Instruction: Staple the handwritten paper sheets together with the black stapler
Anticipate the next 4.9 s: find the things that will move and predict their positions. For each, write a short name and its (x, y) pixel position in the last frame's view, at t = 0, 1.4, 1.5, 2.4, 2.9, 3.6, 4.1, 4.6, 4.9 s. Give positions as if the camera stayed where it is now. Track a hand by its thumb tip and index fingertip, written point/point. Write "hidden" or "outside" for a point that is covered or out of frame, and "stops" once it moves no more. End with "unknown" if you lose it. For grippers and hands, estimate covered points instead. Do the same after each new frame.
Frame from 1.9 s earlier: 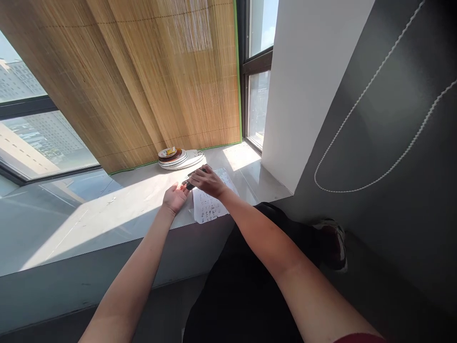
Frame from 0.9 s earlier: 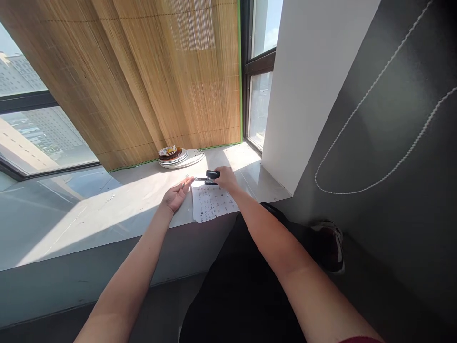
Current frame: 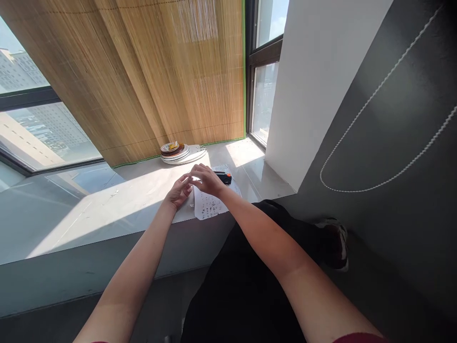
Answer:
black stapler: (223, 177) (223, 177) (223, 177) (223, 177) (223, 177) (223, 177) (223, 177) (213, 177) (211, 178)
left hand: (192, 178)/(190, 173) (164, 172)/(181, 169) (164, 172)/(180, 169) (164, 172)/(180, 170) (164, 172)/(179, 171) (179, 173)/(183, 176) (190, 178)/(190, 177) (190, 182)/(189, 181) (189, 181)/(187, 182)
right hand: (191, 180)/(189, 181) (184, 199)/(180, 203) (185, 198)/(182, 201) (185, 206)/(183, 207) (186, 197)/(184, 196) (242, 166)/(240, 164) (244, 165)/(242, 162) (208, 176)/(209, 172) (210, 179)/(208, 175)

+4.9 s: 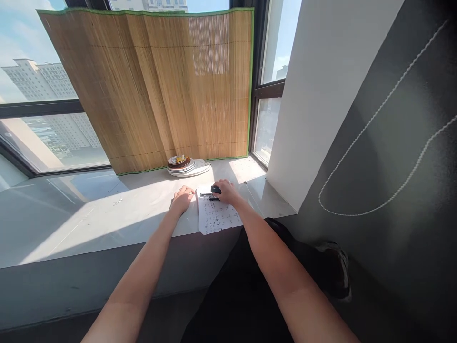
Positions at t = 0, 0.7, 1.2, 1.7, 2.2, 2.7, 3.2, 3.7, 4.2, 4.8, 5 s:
black stapler: (216, 192) (217, 192) (217, 192) (217, 191) (216, 192) (217, 191) (216, 192) (214, 192) (208, 195) (240, 181) (238, 183)
left hand: (194, 194)/(192, 195) (194, 193)/(194, 192) (190, 192)/(195, 191) (196, 191)/(198, 189) (206, 194)/(207, 194) (206, 195)/(207, 194) (203, 196)/(203, 196) (204, 194)/(203, 195) (205, 193)/(203, 194) (206, 201)/(210, 199) (206, 201)/(210, 200)
right hand: (214, 194)/(213, 190) (215, 194)/(213, 189) (215, 194)/(213, 189) (216, 193)/(213, 190) (216, 193)/(214, 190) (216, 193)/(214, 190) (216, 193)/(213, 190) (212, 193)/(210, 193) (205, 195)/(204, 196) (242, 182)/(236, 178) (238, 183)/(233, 179)

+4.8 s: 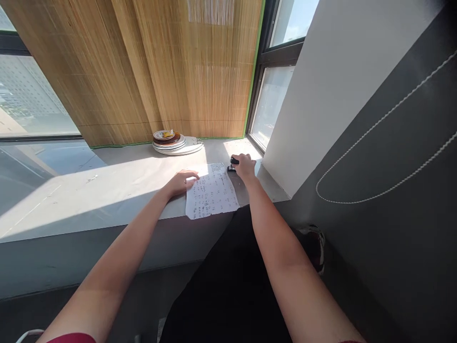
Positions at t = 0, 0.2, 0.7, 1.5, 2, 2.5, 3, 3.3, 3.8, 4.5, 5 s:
black stapler: (234, 164) (232, 166) (232, 167) (229, 166) (228, 167) (227, 167) (226, 167) (226, 167) (226, 169) (221, 165) (220, 174)
left hand: (197, 183)/(201, 182) (197, 183)/(201, 182) (199, 181)/(200, 182) (220, 189)/(228, 178) (218, 191)/(223, 180) (217, 191)/(222, 180) (217, 189)/(222, 178) (217, 190)/(224, 179) (219, 189)/(225, 178) (216, 176)/(221, 172) (199, 162)/(206, 159)
right hand: (237, 164)/(231, 160) (232, 166)/(227, 161) (230, 169)/(226, 164) (230, 166)/(223, 162) (230, 167)/(221, 161) (229, 168)/(220, 160) (230, 167)/(219, 160) (228, 168)/(219, 161) (226, 171)/(218, 166) (222, 166)/(218, 158) (219, 177)/(217, 168)

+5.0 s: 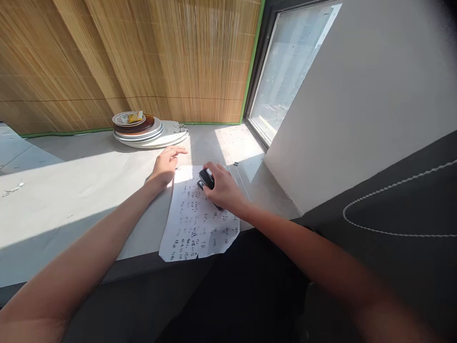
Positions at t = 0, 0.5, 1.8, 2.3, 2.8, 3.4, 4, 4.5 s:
black stapler: (208, 180) (229, 185) (229, 185) (210, 171) (208, 169) (207, 170) (207, 170) (210, 154)
left hand: (179, 161)/(188, 156) (177, 156)/(181, 155) (194, 174)/(193, 174) (196, 181)/(195, 171) (196, 182)/(197, 171) (194, 182)/(195, 170) (193, 183)/(193, 168) (169, 141)/(179, 148)
right hand: (206, 186)/(203, 173) (223, 169)/(224, 161) (207, 157)/(205, 156) (210, 171)/(209, 170) (212, 161)/(211, 160) (220, 170)/(208, 165) (206, 169)/(202, 159) (208, 161)/(201, 152)

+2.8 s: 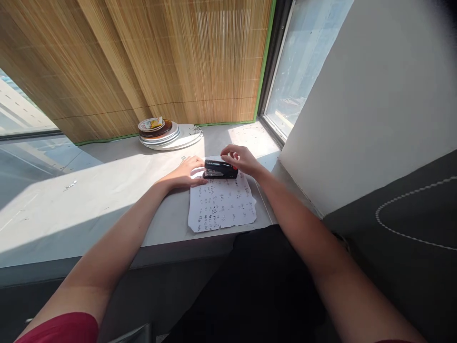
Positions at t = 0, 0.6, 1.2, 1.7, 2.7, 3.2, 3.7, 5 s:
black stapler: (221, 169) (220, 169) (219, 169) (221, 153) (221, 173) (220, 175) (220, 175) (224, 165)
left hand: (208, 181)/(210, 170) (207, 181)/(208, 169) (206, 182)/(206, 168) (183, 143)/(193, 149) (195, 155)/(194, 146) (206, 163)/(200, 155) (189, 160)/(188, 159) (208, 169)/(204, 163)
right hand: (223, 160)/(222, 160) (231, 168)/(220, 164) (218, 168)/(214, 159) (220, 160)/(212, 152) (218, 179)/(216, 172) (210, 169)/(199, 165) (243, 146)/(241, 150) (219, 170)/(223, 164)

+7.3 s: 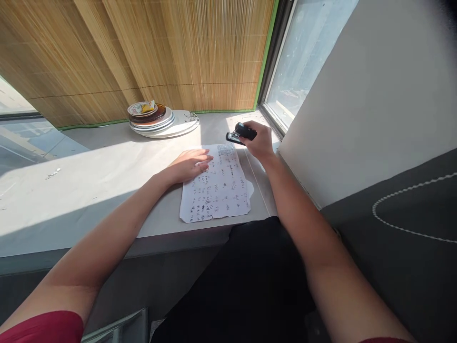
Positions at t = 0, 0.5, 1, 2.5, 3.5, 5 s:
black stapler: (242, 133) (237, 147) (232, 150) (228, 152) (238, 133) (169, 176)
handwritten paper sheets: (214, 186) (209, 192) (201, 199) stops
left hand: (209, 166)/(208, 158) (212, 176)/(218, 164) (215, 178)/(225, 163) (215, 178)/(226, 163) (206, 158)/(215, 152) (104, 122)/(111, 145)
right hand: (234, 138)/(235, 132) (229, 151)/(225, 144) (223, 151)/(218, 145) (220, 154)/(214, 147) (237, 141)/(236, 134) (162, 159)/(166, 147)

